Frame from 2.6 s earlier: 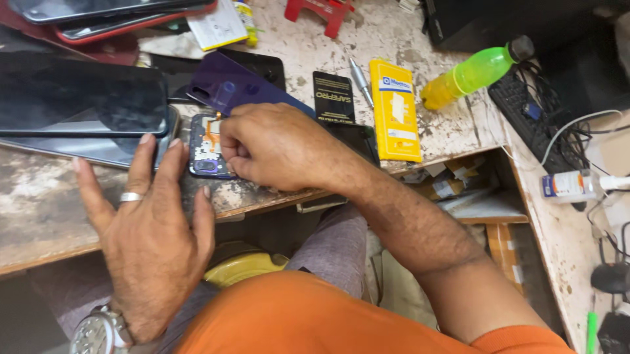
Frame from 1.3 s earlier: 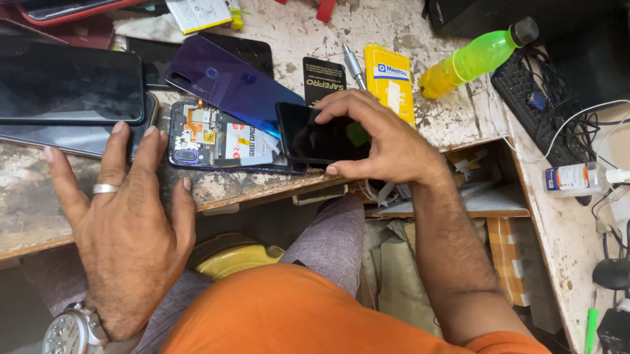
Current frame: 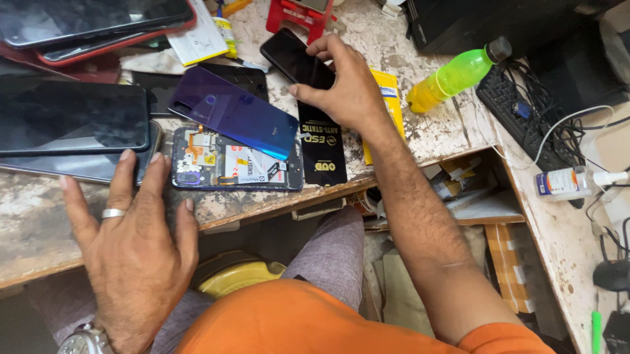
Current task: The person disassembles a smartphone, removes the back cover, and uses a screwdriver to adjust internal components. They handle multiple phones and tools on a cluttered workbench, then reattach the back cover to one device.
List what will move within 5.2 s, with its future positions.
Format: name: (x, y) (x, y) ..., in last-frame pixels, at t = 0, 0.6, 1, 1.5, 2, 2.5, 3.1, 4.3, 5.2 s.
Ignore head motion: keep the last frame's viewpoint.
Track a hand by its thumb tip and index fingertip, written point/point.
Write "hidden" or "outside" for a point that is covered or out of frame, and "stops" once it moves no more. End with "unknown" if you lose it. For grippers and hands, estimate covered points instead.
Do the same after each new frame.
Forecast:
black smartphone: (299, 62) (351, 41) (319, 36) (284, 69) (253, 59) stops
opened blue phone body: (237, 161) (237, 161) (237, 161) (237, 161) (237, 161) (223, 163) (213, 163) (229, 156) (223, 162)
left hand: (184, 204)/(157, 165) (176, 216)/(147, 185) (185, 207)/(154, 172) (190, 205)/(160, 161) (193, 218)/(166, 175) (187, 206)/(144, 166) (157, 182)/(134, 147) outside outside
right hand: (294, 94)/(313, 55) (387, 22)/(332, 11) (326, 57)/(323, 25) (287, 90)/(295, 55) (282, 213)/(299, 168) (264, 197)/(267, 164) (264, 185)/(258, 166) (274, 175)/(272, 157) (272, 176)/(268, 160)

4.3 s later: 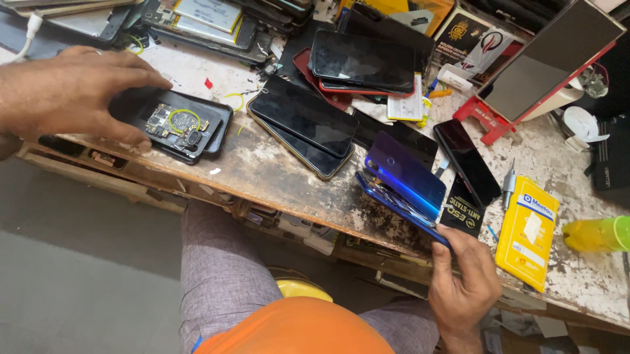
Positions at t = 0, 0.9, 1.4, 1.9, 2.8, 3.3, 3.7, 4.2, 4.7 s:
opened blue phone body: (404, 208) (397, 210) (381, 215) (387, 224) (382, 221) (388, 218) (390, 215) (382, 222) (392, 206)
purple-blue back cover: (406, 175) (406, 175) (406, 175) (406, 175) (398, 182) (402, 176) (411, 165) (409, 197) (405, 207)
dark phone parts bundled with circuit board: (162, 118) (175, 74) (264, 98) stops
left hand: (140, 144)/(159, 78) (164, 96)/(178, 43) unknown
right hand: (436, 241)/(445, 227) (432, 240)/(440, 228) (426, 248)/(435, 235) (425, 259)/(442, 247) (428, 211)/(443, 180) (423, 192)/(424, 169) (444, 177)/(437, 166) (441, 187)/(430, 171) (405, 262)/(428, 185)

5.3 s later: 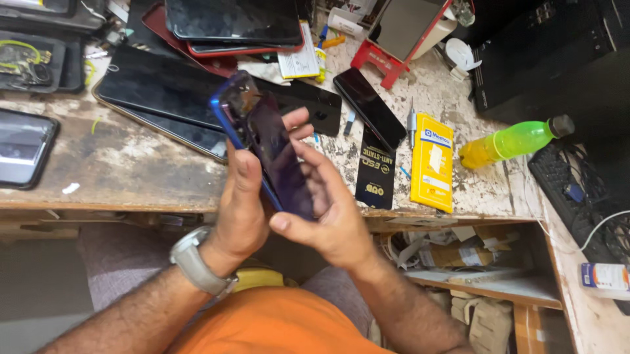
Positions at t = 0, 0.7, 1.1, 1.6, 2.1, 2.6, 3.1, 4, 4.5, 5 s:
opened blue phone body: (256, 148) (242, 174) (255, 178) (251, 180) (247, 176) (210, 171) (209, 185) (203, 194) (215, 193) (233, 190)
purple-blue back cover: (279, 162) (283, 175) (301, 188) (308, 186) (256, 201) (177, 215) (175, 228) (173, 217) (182, 227) (194, 219)
silver precision screwdriver: (412, 123) (412, 123) (412, 123) (412, 123) (412, 123) (412, 123) (412, 123) (412, 123) (427, 122) hidden
left hand: (239, 159)/(262, 104) (269, 186)/(256, 109) (284, 183)/(259, 116) (279, 189)/(263, 115) (281, 180)/(265, 115) (213, 171)/(254, 179) (218, 162)/(253, 183) (224, 178)/(248, 194) (234, 181)/(248, 207) (246, 177)/(271, 203)
right hand: (278, 220)/(296, 144) (279, 231)/(302, 153) (317, 216)/(303, 163) (335, 213)/(301, 172) (262, 269)/(299, 181) (366, 203)/(366, 191) (341, 183)/(347, 178) (301, 203)/(303, 189) (415, 127)/(423, 115) unknown

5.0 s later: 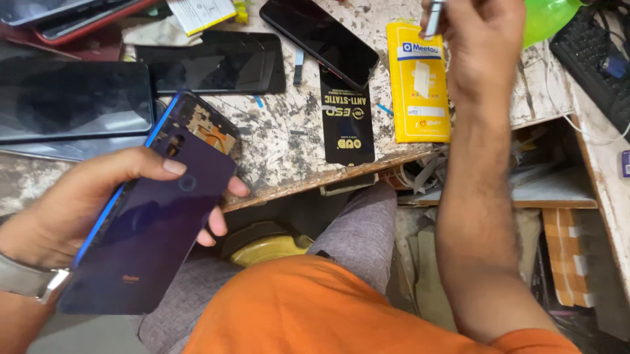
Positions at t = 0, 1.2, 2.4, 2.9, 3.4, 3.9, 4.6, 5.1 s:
opened blue phone body: (162, 187) (156, 198) (160, 196) (159, 197) (169, 195) (191, 188) (167, 188) (171, 193)
purple-blue back cover: (150, 220) (145, 233) (145, 233) (144, 234) (159, 235) (179, 225) (159, 226) (166, 230)
silver precision screwdriver: hidden (283, 144) (289, 142) (288, 145) (297, 157) (297, 173) (281, 144) (283, 145)
left hand: (170, 169)/(223, 185) (184, 172)/(216, 192) (193, 172)/(221, 189) (193, 175)/(217, 189) (196, 174)/(242, 185) (218, 163)/(256, 173) (191, 164)/(235, 150) (201, 175)/(230, 141)

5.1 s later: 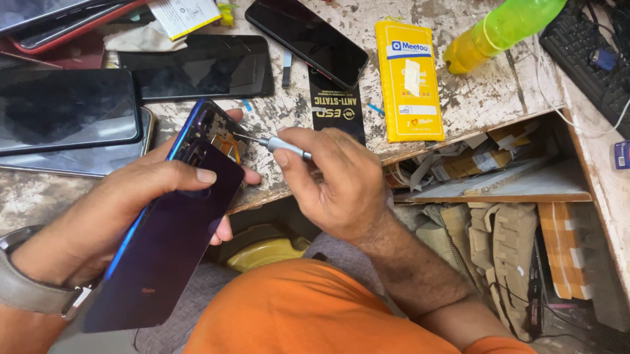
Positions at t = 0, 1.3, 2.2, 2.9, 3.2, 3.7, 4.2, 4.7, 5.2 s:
opened blue phone body: (170, 197) (170, 199) (169, 193) (182, 192) (182, 195) (175, 194) (182, 194) stops
silver precision screwdriver: (282, 147) (281, 138) (290, 138) (297, 141) (290, 136) (281, 136) (284, 135) (284, 129) (286, 126)
left hand: (200, 178)/(230, 144) (201, 178)/(232, 131) (201, 168)/(242, 173) (216, 167)/(262, 168) (217, 171)/(263, 155) (204, 169)/(266, 163) (209, 171)/(258, 153) (211, 169)/(256, 153) (206, 167)/(257, 156)
right hand: (279, 152)/(284, 134) (286, 142)/(285, 110) (303, 154)/(295, 143) (301, 151)/(304, 137) (295, 146)/(297, 131) (287, 147)/(289, 132) (277, 142)/(283, 121) (281, 146)/(291, 104) (288, 142)/(286, 105)

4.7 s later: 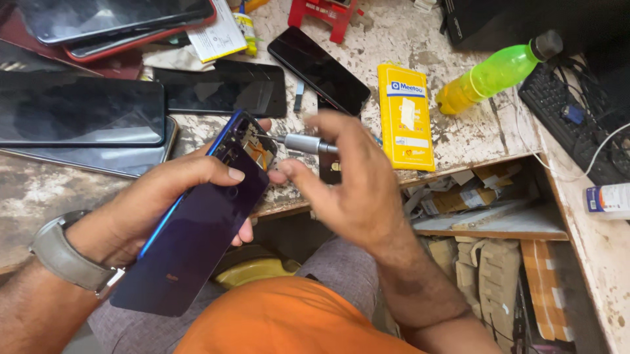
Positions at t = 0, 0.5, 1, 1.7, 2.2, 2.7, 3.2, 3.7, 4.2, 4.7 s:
silver precision screwdriver: (302, 144) (302, 143) (312, 152) (330, 163) (302, 158) (287, 171) (279, 150) (285, 148) (289, 140) (287, 142)
left hand: (232, 176)/(269, 167) (228, 173)/(271, 169) (225, 165)/(275, 180) (234, 165)/(268, 192) (225, 188)/(280, 182) (226, 162)/(259, 201) (234, 172)/(264, 120) stops
right hand: (297, 158)/(310, 123) (303, 156)/(303, 124) (322, 164)/(319, 151) (336, 173)/(339, 159) (307, 169)/(312, 152) (295, 179)/(299, 164) (284, 165)/(288, 148) (281, 156)/(289, 134) (287, 148)/(298, 102) (296, 146)/(300, 112)

